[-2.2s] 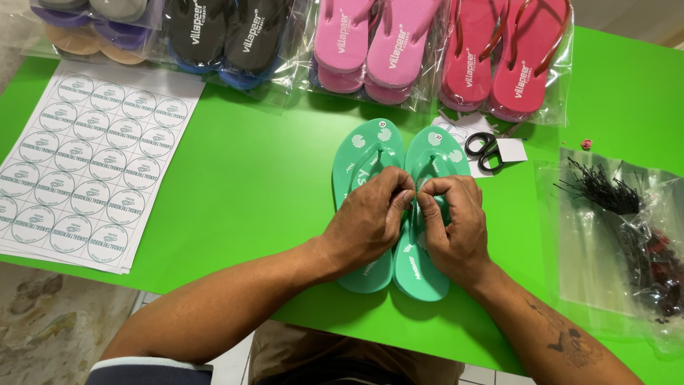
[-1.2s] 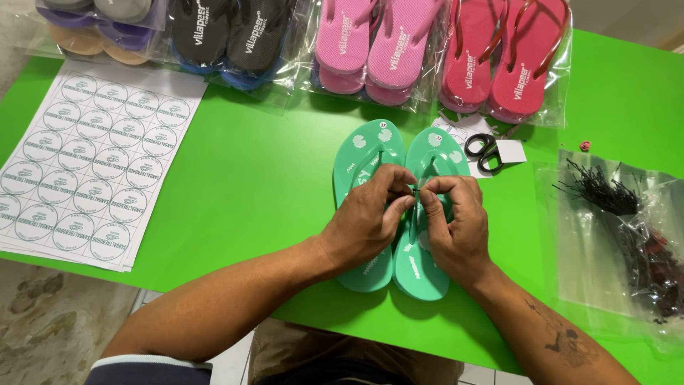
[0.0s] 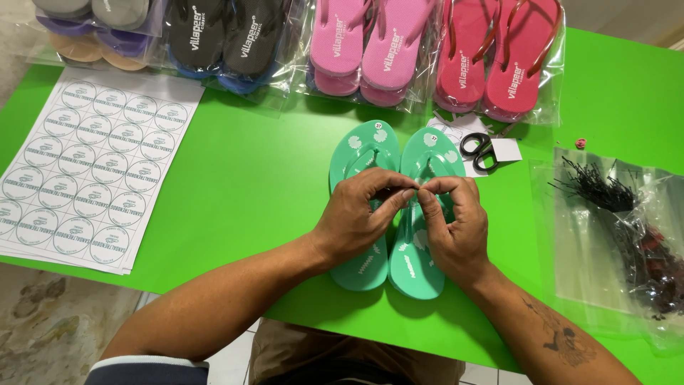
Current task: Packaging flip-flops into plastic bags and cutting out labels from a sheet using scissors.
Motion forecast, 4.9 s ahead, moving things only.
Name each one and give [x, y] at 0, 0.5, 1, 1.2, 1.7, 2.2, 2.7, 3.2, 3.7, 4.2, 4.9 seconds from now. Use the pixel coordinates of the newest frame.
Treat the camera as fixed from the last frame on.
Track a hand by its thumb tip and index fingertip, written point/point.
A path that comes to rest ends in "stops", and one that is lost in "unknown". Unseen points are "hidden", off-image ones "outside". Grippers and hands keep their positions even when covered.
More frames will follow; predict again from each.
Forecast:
left hand: [409, 188]/[416, 180] [411, 190]/[412, 181] [411, 191]/[412, 184] [412, 192]/[412, 183] [411, 191]/[412, 182] [412, 187]/[412, 182] [411, 188]/[412, 184] [409, 187]/[410, 184] [409, 190]/[410, 191] stops

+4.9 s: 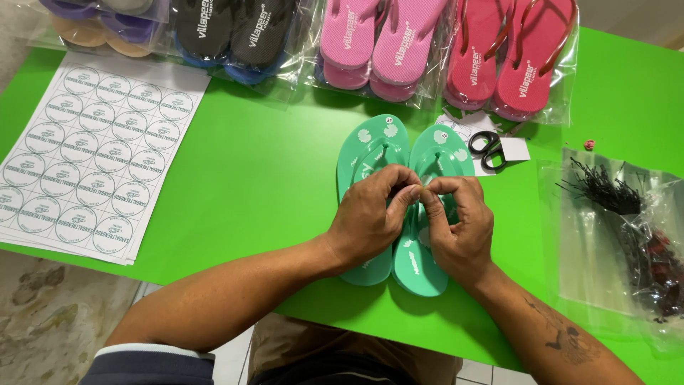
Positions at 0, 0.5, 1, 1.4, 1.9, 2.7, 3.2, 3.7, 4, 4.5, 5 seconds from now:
green Daisy flip-flop (left foot): [369, 195] [369, 195] [369, 195] [369, 195] [354, 196] [343, 191] [335, 186] stops
green Daisy flip-flop (right foot): [427, 210] [427, 210] [427, 210] [427, 210] [427, 204] [407, 190] stops
clear plastic bag with white header card: hidden hidden hidden hidden hidden [637, 248] [637, 248] [637, 248] [636, 250] [645, 247] [579, 235]
clear packet of black tag strings: [637, 237] [637, 237] [637, 237] [637, 237] [637, 237] [663, 242] outside [668, 238] [667, 240] outside outside
left hand: [418, 184]/[416, 189] [417, 183]/[416, 186] [418, 184]/[416, 186] [402, 159]/[397, 138] [348, 155]/[351, 138] [367, 137]/[349, 112] [465, 180]/[468, 158] [555, 200]/[544, 170] [568, 221]/[548, 166] [581, 187]/[582, 184] [494, 138]/[495, 148]
right hand: [426, 191]/[429, 194] [426, 188]/[428, 189] [426, 190]/[427, 190] [457, 184]/[474, 170] [448, 190]/[445, 189] [624, 217]/[652, 178] outside [672, 216]/[669, 198] [667, 215]/[675, 192] [683, 222]/outside [670, 221]/outside

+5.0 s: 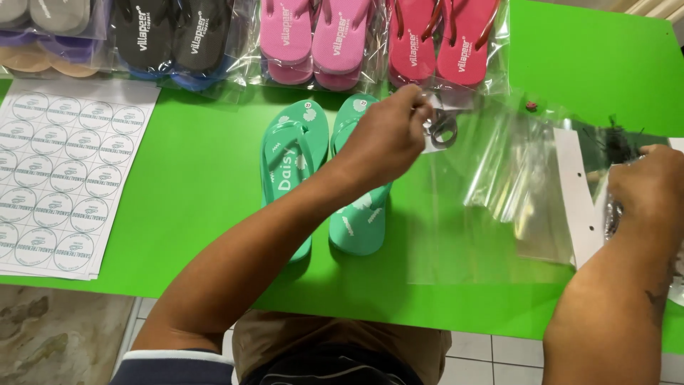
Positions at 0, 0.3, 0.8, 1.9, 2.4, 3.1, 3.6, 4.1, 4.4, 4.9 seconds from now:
green Daisy flip-flop (left foot): [292, 173] [292, 173] [292, 173] [292, 173] [292, 173] [292, 173] [291, 170] [501, 161] [479, 181] [479, 181]
green Daisy flip-flop (right foot): [359, 180] [359, 180] [359, 180] [359, 180] [359, 180] [337, 182] [347, 217] [512, 233] [495, 244] [495, 244]
clear plastic bag with white header card: [508, 192] [428, 193] [341, 192] [330, 171] [283, 183] [231, 191] [219, 201] [243, 209] [236, 205] [245, 202]
clear packet of black tag strings: [626, 195] [626, 197] [526, 213] stops
left hand: [425, 112]/[429, 122] [340, 122]/[342, 136] [260, 114]/[268, 126] [216, 60]/[221, 67] [239, 96]/[238, 61] [260, 98]/[258, 103] [230, 90]/[231, 109] [295, 122]/[282, 106] [346, 173]/[329, 158] [381, 205]/[354, 180]
right hand: [618, 174]/[652, 149] [656, 137]/[679, 146] [502, 137]/[518, 112] [452, 154]/[452, 149] [416, 189]/[395, 162] [345, 157]/[322, 133] [351, 177]/[347, 188] [548, 188]/[536, 170] [529, 222]/[541, 171] [435, 257]/[440, 228]

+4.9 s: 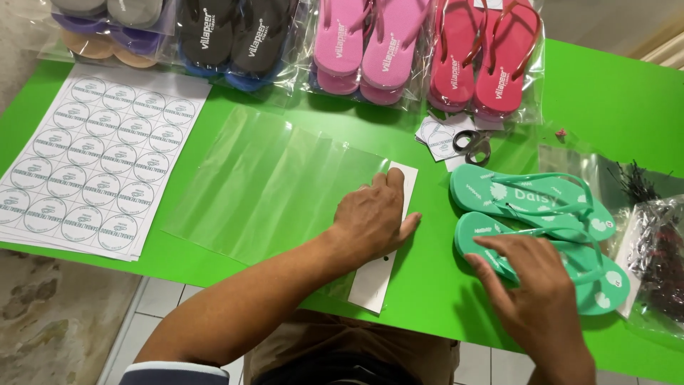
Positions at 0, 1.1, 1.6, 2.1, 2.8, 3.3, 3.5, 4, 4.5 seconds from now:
green Daisy flip-flop (left foot): [530, 198] [530, 198] [530, 198] [530, 198] [517, 203] [493, 200] [493, 200] [511, 198] [510, 196]
green Daisy flip-flop (right foot): [540, 262] [540, 262] [540, 262] [540, 262] [526, 263] [500, 260] [500, 260] [503, 262] [512, 267]
clear plastic bag with white header card: [291, 201] [288, 200] [290, 201] [291, 200] [289, 199] [280, 190] [282, 192] [293, 194] [294, 195]
left hand: [419, 216]/[394, 190] [405, 203]/[391, 188] [391, 194]/[386, 192] [412, 220]/[390, 190] [389, 205]/[396, 194] [380, 210]/[429, 182] [387, 211]/[439, 195] [405, 234]/[450, 233] [413, 241]/[452, 229]
right hand: [473, 270]/[479, 243] [569, 226]/[566, 188] [480, 255]/[480, 227] [438, 262]/[407, 243] [551, 247]/[552, 202] [548, 225]/[564, 193] [595, 221]/[607, 224] [586, 209]/[597, 222] [583, 208]/[594, 227]

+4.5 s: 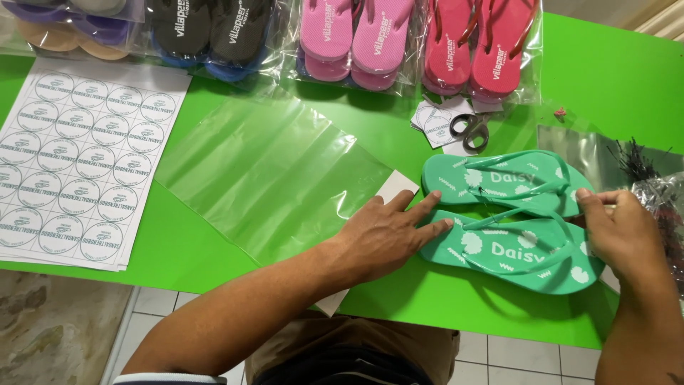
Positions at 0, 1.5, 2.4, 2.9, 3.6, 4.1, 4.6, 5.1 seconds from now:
green Daisy flip-flop (left foot): [509, 182] [532, 161] [499, 176] [459, 185] [435, 199] [436, 208] [433, 208] [425, 211]
green Daisy flip-flop (right foot): [511, 252] [618, 231] [488, 251] [473, 255] [430, 267] [417, 275] [410, 270] [389, 264]
clear plastic bag with white header card: [285, 190] [302, 206] [304, 207] [294, 210] [303, 190] [317, 176] [315, 174] [309, 181]
left hand: [411, 232]/[451, 218] [395, 189]/[405, 133] [405, 191]/[419, 132] [389, 208]/[437, 150] [400, 201]/[443, 153] [387, 291]/[388, 222] [360, 266]/[359, 252] [355, 286]/[353, 269]
right hand: [581, 190]/[592, 208] [618, 186]/[603, 193] [568, 191]/[591, 176] [527, 203]/[541, 172] [474, 326]/[498, 232] [455, 358]/[469, 265] [454, 342]/[455, 275] [443, 333]/[456, 272]

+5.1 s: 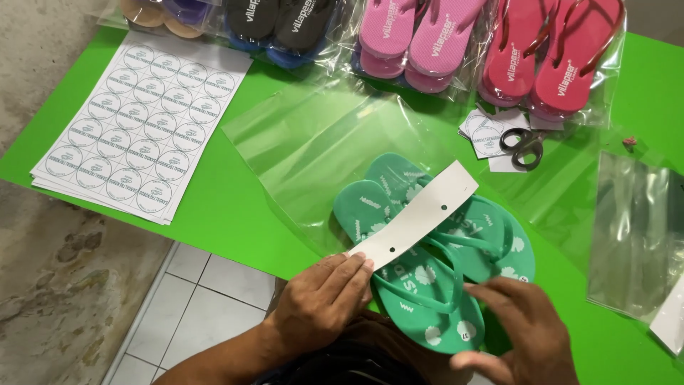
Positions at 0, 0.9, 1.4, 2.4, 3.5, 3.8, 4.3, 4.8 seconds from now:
green Daisy flip-flop (left foot): [456, 219] [448, 224] [448, 225] [424, 207] [418, 204] [416, 201] stops
green Daisy flip-flop (right foot): [410, 268] [415, 273] [411, 275] [374, 250] [366, 245] [366, 241] [354, 222] [358, 220]
clear plastic bag with white header card: [344, 171] [345, 173] [341, 172] [336, 162] [331, 164] [333, 168] [332, 170] [330, 163]
left hand: [373, 281]/[374, 264] [427, 237]/[398, 213] [415, 232]/[388, 210] [419, 203]/[413, 187] [339, 271]/[337, 255] [328, 257]/[328, 231] [347, 271]/[344, 243] [417, 180]/[422, 197]
right hand: [456, 347]/[480, 288] [462, 266]/[504, 215] [476, 259]/[522, 217] [427, 338]/[476, 251] [417, 332]/[448, 271] [400, 329]/[412, 288] [376, 312]/[389, 279] [438, 291]/[464, 248]

